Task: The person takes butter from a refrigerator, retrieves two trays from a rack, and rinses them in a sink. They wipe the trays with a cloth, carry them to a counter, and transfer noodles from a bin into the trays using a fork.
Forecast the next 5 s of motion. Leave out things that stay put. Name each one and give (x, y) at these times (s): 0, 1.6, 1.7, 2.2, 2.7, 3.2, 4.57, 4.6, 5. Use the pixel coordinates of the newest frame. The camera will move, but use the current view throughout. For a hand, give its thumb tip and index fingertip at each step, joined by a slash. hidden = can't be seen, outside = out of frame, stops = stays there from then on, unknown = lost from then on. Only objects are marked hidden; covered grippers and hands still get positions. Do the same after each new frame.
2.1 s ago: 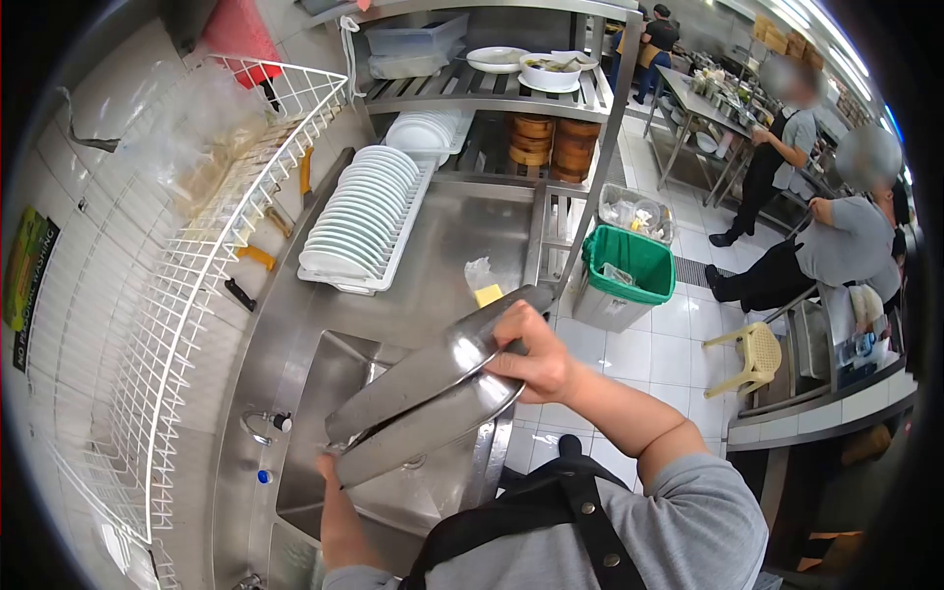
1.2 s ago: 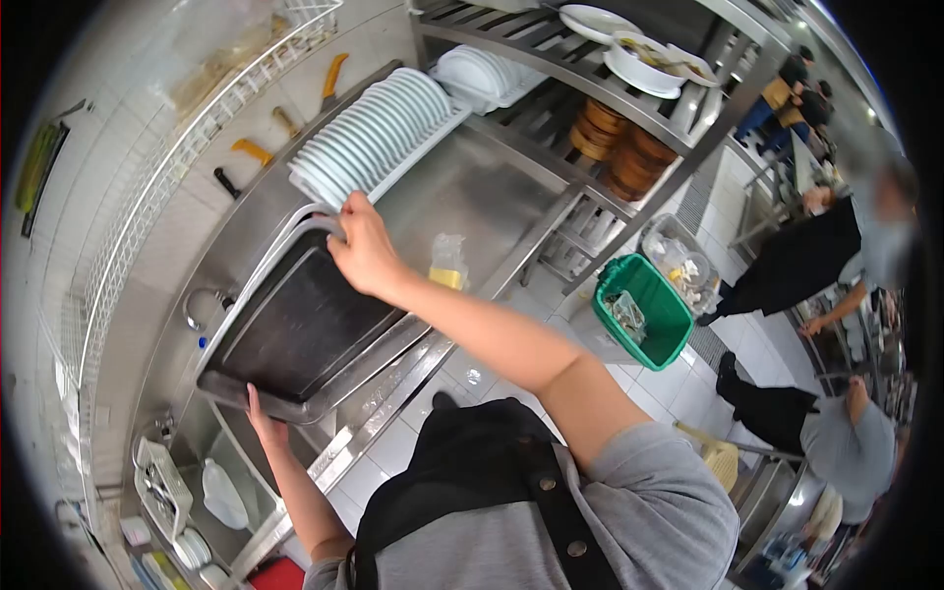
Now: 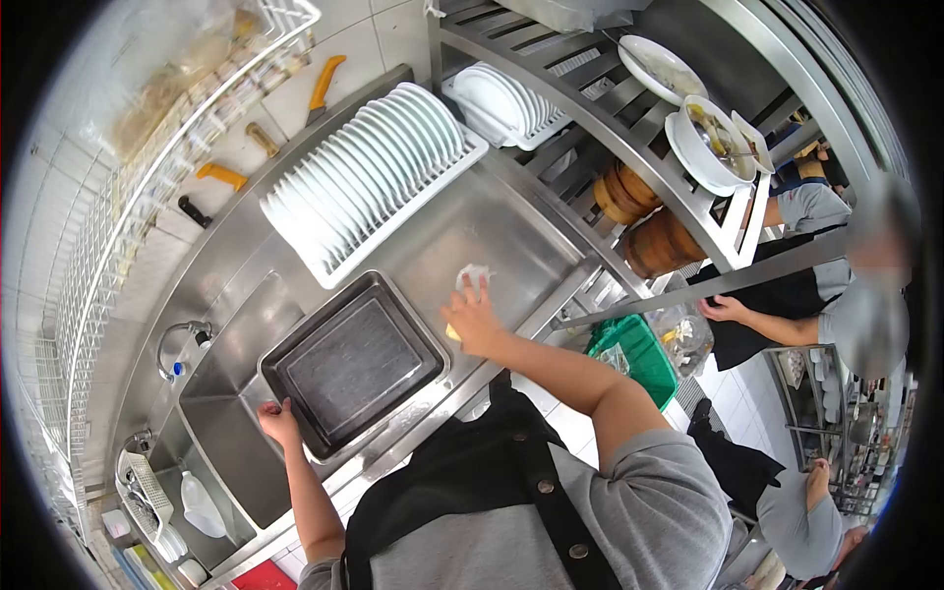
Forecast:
rectangular steel tray: (354, 363) hidden (361, 398) (434, 269) (436, 342) (468, 311) (598, 379) (593, 380) (575, 350)
pink cloth: hidden hidden hidden (455, 234) (507, 235) (461, 362) (676, 289) (685, 281) (533, 446)
butter block in clear plastic bag: (463, 313) (534, 246) stops

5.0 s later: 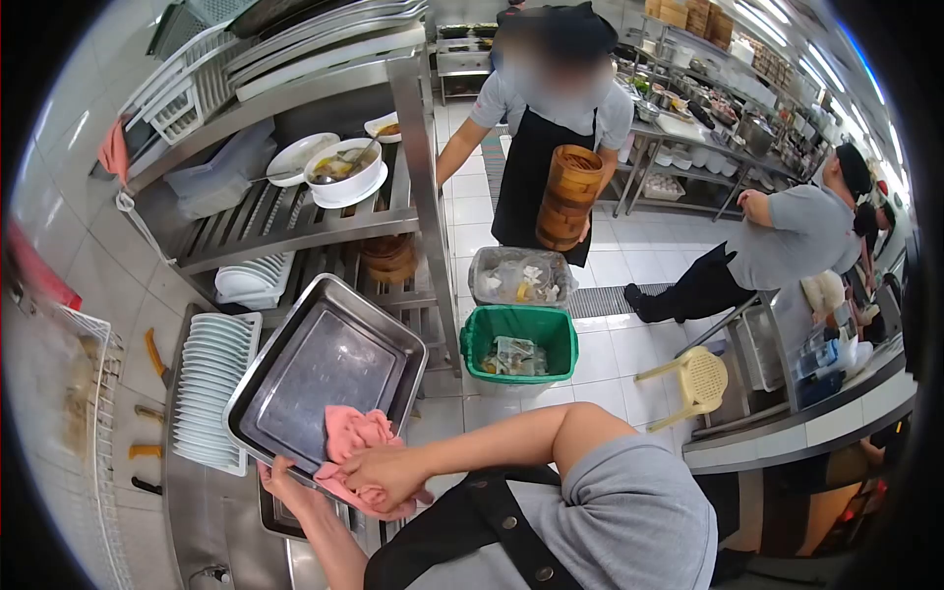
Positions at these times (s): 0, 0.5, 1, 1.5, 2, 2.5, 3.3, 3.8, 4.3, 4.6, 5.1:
rectangular steel tray: (327, 381) (302, 394) (335, 411) (289, 362) (242, 369) (234, 407) outside (251, 566) (278, 473) (267, 472) (238, 499)
rectangular steel tray: (292, 513) (292, 513) (292, 513) (292, 513) hidden hidden (303, 474) (365, 385) (410, 373) (370, 393) (310, 404)
pink cloth: (366, 457) (335, 444) (344, 308) (354, 327) (311, 431) (336, 444) (317, 405) (437, 333) (507, 356) (455, 351) (388, 292)
left hand: (288, 460)/(270, 441) (197, 439)/(198, 422) (239, 424)/(262, 447) (239, 449)/(265, 443) (208, 474)/(224, 457) (258, 528)/(246, 528) outside outside (326, 520)/(324, 518) (312, 511)/(300, 495) (291, 473)/(288, 461)
right hand: (388, 494)/(365, 481) (363, 451)/(350, 443) (342, 311)/(340, 279) (324, 351)/(320, 301) (304, 460)/(308, 427) (326, 424)/(318, 443) (313, 413)/(311, 393) (426, 335)/(420, 323) (502, 352)/(493, 346) (449, 352)/(443, 343) (373, 300)/(376, 281)

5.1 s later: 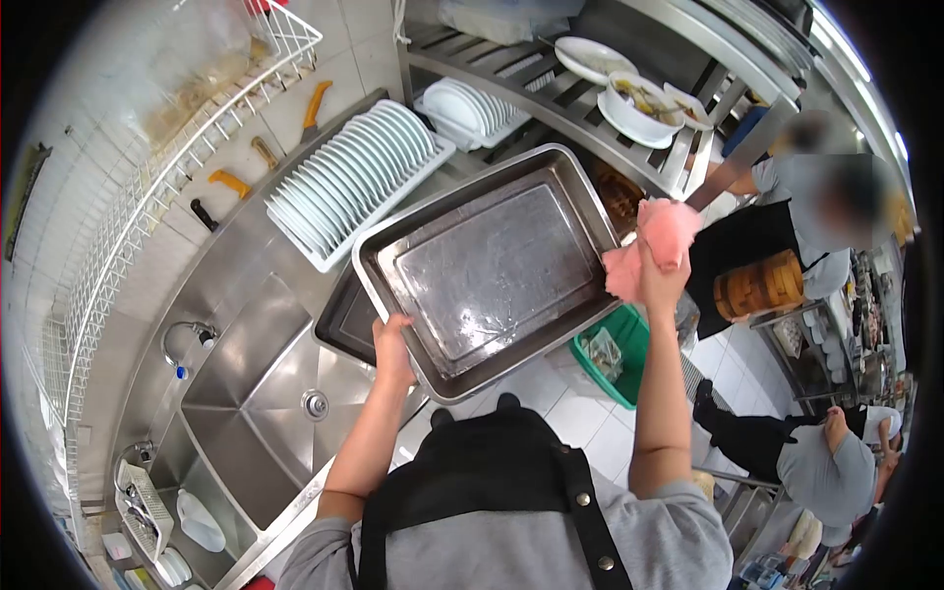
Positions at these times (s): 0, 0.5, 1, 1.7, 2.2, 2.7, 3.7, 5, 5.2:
rectangular steel tray: (487, 270) (507, 250) (483, 227) (478, 205) (519, 264) (428, 257) (286, 369) (346, 334) (345, 329)
pink cloth: (652, 246) (436, 286) (435, 307) (455, 339) (480, 194) (533, 192) outside hidden hidden
butter block in clear plastic bag: (498, 220) (498, 220) (498, 220) (498, 220) (498, 220) (498, 220) (498, 220) (495, 217) (466, 235)
left hand: (410, 317)/(410, 301) (420, 308)/(416, 280) (398, 267)/(396, 262) (396, 251)/(395, 246) (433, 306)/(429, 285) (364, 307)/(343, 268) (253, 469)/(238, 451) (307, 370)/(326, 364) (302, 361)/(322, 356)
right hand: (637, 241)/(646, 228) (439, 306)/(429, 281) (438, 333)/(441, 299) (465, 327)/(472, 319) (442, 215)/(457, 172) (527, 198)/(538, 176) unknown

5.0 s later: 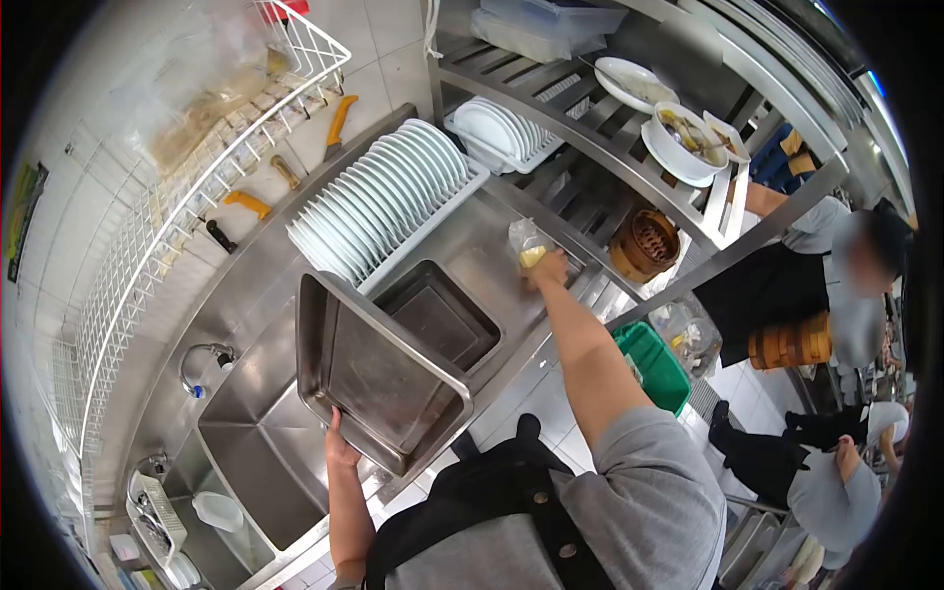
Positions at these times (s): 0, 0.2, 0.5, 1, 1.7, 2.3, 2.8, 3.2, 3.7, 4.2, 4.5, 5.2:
rectangular steel tray: (431, 322) (431, 322) (470, 346) (685, 510) (791, 547) (823, 454) (848, 399) (867, 368) (868, 377) (856, 368) stops
rectangular steel tray: (376, 376) (374, 371) (355, 362) (417, 378) (722, 466) (772, 401) (802, 366) (822, 339) (822, 362) (823, 362) (833, 356) (859, 370)
butter block in clear plastic bag: (529, 251) (502, 272) (485, 309) (686, 454) (760, 527) (788, 464) (819, 416) (841, 392) (846, 397) (837, 397) (835, 394) (832, 407)
left hand: (334, 407)/(353, 400) (329, 398)/(349, 392) (324, 391)/(343, 384) (416, 426)/(435, 415) (708, 451)/(703, 458) (762, 377)/(756, 386) (796, 341)/(791, 348) (817, 317)/(812, 325) (823, 332)/(818, 336) (824, 330)/(819, 332) (835, 325)/(831, 325) (863, 344)/(862, 343)
right hand: (524, 271)/(553, 257) (496, 280)/(500, 280) (459, 308)/(462, 300) (629, 423)/(622, 404) (751, 527)/(749, 525) (789, 462)/(785, 463) (819, 413)/(817, 415) (844, 389)/(840, 388) (844, 395)/(839, 397) (837, 396)/(832, 395) (835, 395)/(830, 396) (827, 414)/(826, 407)

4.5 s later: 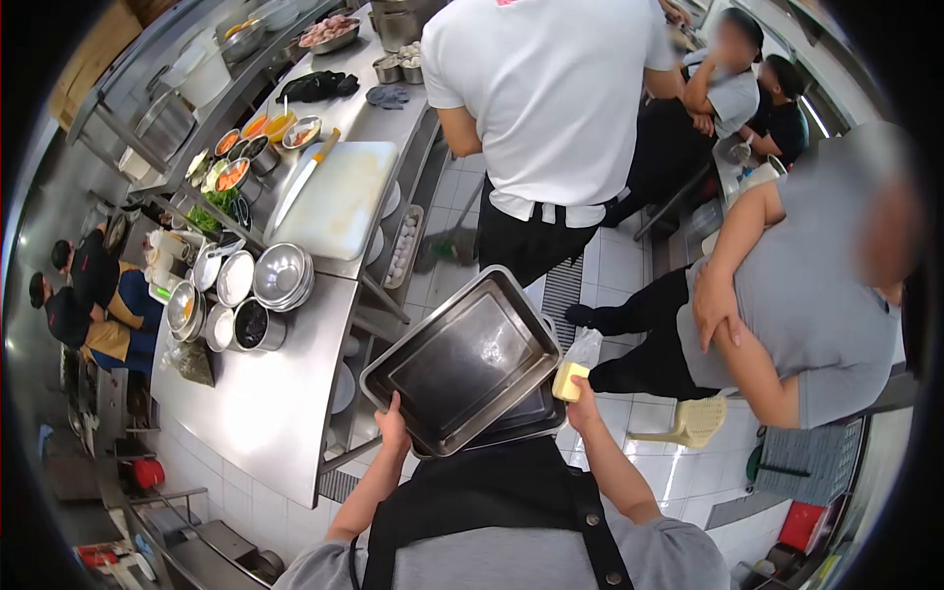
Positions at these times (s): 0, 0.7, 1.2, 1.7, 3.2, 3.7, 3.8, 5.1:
rectangular steel tray: (516, 413) (468, 318) (530, 319) (543, 278) (576, 52) (612, 34) (618, 34) (695, 76)
rectangular steel tray: (462, 358) (524, 337) (592, 321) (603, 276) (543, 41) (590, 23) (596, 23) (680, 63)
butter block in clear plastic bag: (571, 376) (593, 374) (608, 359) (614, 325) (617, 57) (643, 43) (646, 43) (720, 82)
left hand: (396, 392)/(396, 392) (441, 346)/(438, 345) (527, 345)/(526, 323) (547, 296)/(545, 276) (504, 24)/(497, 30) (558, 7)/(554, 10) (566, 6)/(561, 8) (652, 48)/(653, 53)
right hand: (573, 377)/(566, 371) (607, 376)/(583, 366) (620, 358)/(599, 351) (626, 324)/(608, 316) (625, 57)/(608, 55) (649, 44)/(639, 42) (653, 43)/(644, 43) (720, 78)/(718, 84)

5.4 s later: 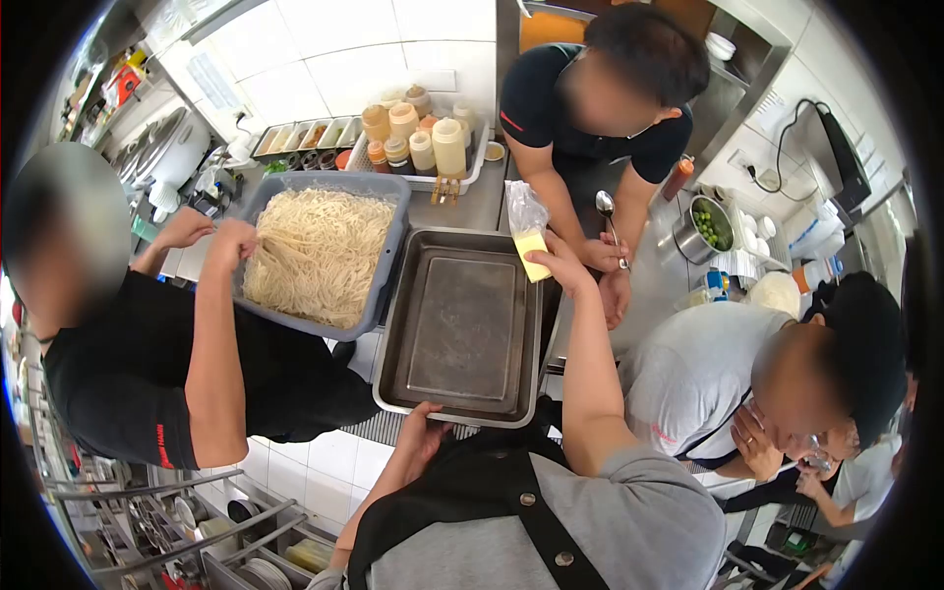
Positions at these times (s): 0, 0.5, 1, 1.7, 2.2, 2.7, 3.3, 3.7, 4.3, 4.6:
rectangular steel tray: (544, 324) (543, 349) (543, 349) (543, 349) (543, 349) (543, 349) (543, 349) hidden hidden hidden
rectangular steel tray: (460, 324) (451, 338) (469, 332) (444, 272) (458, 286) (488, 291) (504, 304) (467, 276) (472, 293) (465, 286)
butter block in clear plastic bag: (531, 248) (535, 327) (575, 394) (538, 391) (546, 371) (598, 360) (550, 400) (552, 399) (570, 402) (555, 303)
left hand: (436, 405)/(440, 397) (409, 408)/(419, 399) (411, 404)/(418, 393) (372, 373)/(375, 358) (390, 376)/(396, 360) (422, 361)/(424, 338) (435, 384)/(438, 362) (398, 380)/(401, 374) (419, 382)/(429, 377) (422, 378)/(433, 374)
right hand: (526, 254)/(523, 239) (529, 350)/(529, 315) (558, 413)/(574, 381) (527, 394)/(531, 381) (542, 376)/(539, 363) (573, 387)/(582, 336) (529, 436)/(534, 375) (538, 434)/(532, 383) (554, 432)/(552, 382) (553, 339)/(578, 282)

